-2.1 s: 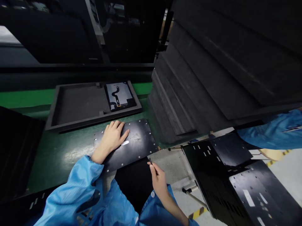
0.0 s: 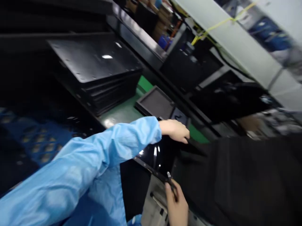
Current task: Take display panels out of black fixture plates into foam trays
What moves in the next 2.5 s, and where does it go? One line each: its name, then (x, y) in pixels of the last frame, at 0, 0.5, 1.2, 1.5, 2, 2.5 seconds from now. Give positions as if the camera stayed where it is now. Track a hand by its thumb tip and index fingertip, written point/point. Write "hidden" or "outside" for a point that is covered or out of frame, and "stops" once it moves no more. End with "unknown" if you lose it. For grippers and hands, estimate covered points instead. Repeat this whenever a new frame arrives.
black fixture plate with white label: (165, 151) (166, 146) (163, 156) (166, 161) (159, 150) (158, 148)
display panel with flex cable: (153, 154) (157, 156) (261, 178) (221, 123) (171, 112) (158, 107)
small metal pry tool: (172, 185) (151, 180) outside hidden hidden hidden
left hand: (188, 143)/(188, 141) (191, 139)/(188, 138) (188, 148)/(186, 145) (175, 163)/(175, 158) (171, 169)/(171, 161) (170, 166)/(170, 160)
right hand: (166, 184)/(169, 180) (156, 165)/(156, 160) (280, 203)/(266, 208) (238, 130)/(236, 137) (183, 104)/(184, 104) (164, 93)/(169, 91)

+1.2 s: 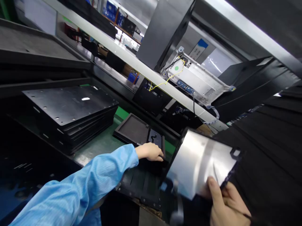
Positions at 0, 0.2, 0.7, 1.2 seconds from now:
black fixture plate with white label: (144, 177) (148, 181) (139, 172) (139, 170)
display panel with flex cable: (201, 166) (176, 136) (145, 132) (133, 131)
left hand: (162, 161)/(161, 159) (155, 180)/(155, 175) (153, 188)/(152, 179) (153, 186)/(152, 179)
right hand: (208, 178)/(207, 186) (183, 138)/(185, 143) (152, 125)/(153, 124) (136, 119)/(139, 117)

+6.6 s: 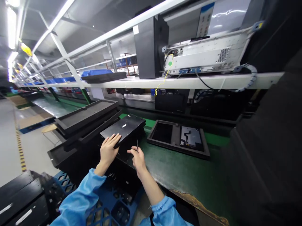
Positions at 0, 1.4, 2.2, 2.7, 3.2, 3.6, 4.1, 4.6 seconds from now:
black fixture plate with two white labels: (124, 129) (171, 188) (176, 176) (176, 176) (176, 176) (176, 176) (176, 176) (174, 168)
small metal pry tool: (137, 146) outside (200, 221) (201, 222) (201, 220) (200, 219) (206, 220) hidden
left hand: (118, 143)/(121, 136) (156, 208)/(165, 210) (189, 171)/(187, 162) (192, 171)/(188, 164) (192, 171)/(188, 164) (193, 171)/(188, 164) (183, 201)/(191, 191) (190, 156)/(191, 155)
right hand: (130, 149)/(132, 148) outside (198, 223)/outside (200, 224)/outside (200, 223)/outside (198, 216)/(190, 223) (207, 221)/outside (199, 209)/(202, 225)

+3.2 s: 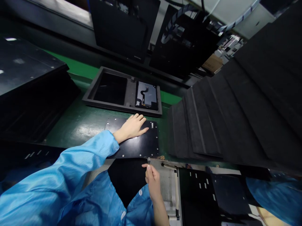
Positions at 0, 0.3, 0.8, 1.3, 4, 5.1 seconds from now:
display panel with flex cable: hidden hidden hidden (132, 143) (159, 109) (115, 89)
small metal pry tool: (149, 161) (148, 162) (152, 161) hidden (202, 93) hidden
left hand: (148, 129)/(144, 122) (148, 129)/(144, 122) (137, 156)/(144, 146) (149, 120)/(150, 117) (146, 144)/(148, 140) (148, 146)/(144, 145)
right hand: (148, 165)/(142, 167) (148, 162)/(141, 165) (153, 163)/(151, 169) (150, 160)/(150, 167) (178, 92)/(183, 99) (108, 70)/(114, 72)

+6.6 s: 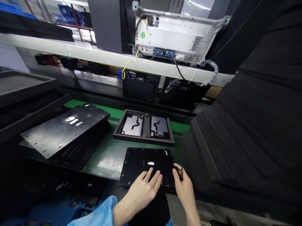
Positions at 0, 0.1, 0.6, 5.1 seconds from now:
left hand: (156, 184)/(161, 176) (156, 184)/(160, 176) (160, 186)/(161, 178) (57, 183)/(51, 174)
right hand: (174, 169)/(173, 165) (172, 168)/(172, 164) (177, 172)/(179, 167) unknown

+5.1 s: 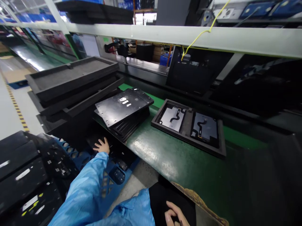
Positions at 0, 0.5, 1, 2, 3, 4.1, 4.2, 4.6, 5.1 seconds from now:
plain black fixture plate: (101, 143) (83, 154) (156, 206) (174, 179) (176, 174) (177, 171) stops
small metal pry tool: hidden hidden outside (195, 225) (209, 223) (186, 214) (186, 213) (189, 212) (195, 213)
left hand: (107, 146)/(104, 138) (76, 152)/(85, 144) (130, 221)/(149, 216) (150, 168)/(166, 164) (178, 196)/(191, 184) (196, 172)/(194, 159) (196, 172)/(194, 158) (200, 172)/(197, 158) (192, 200)/(202, 176)

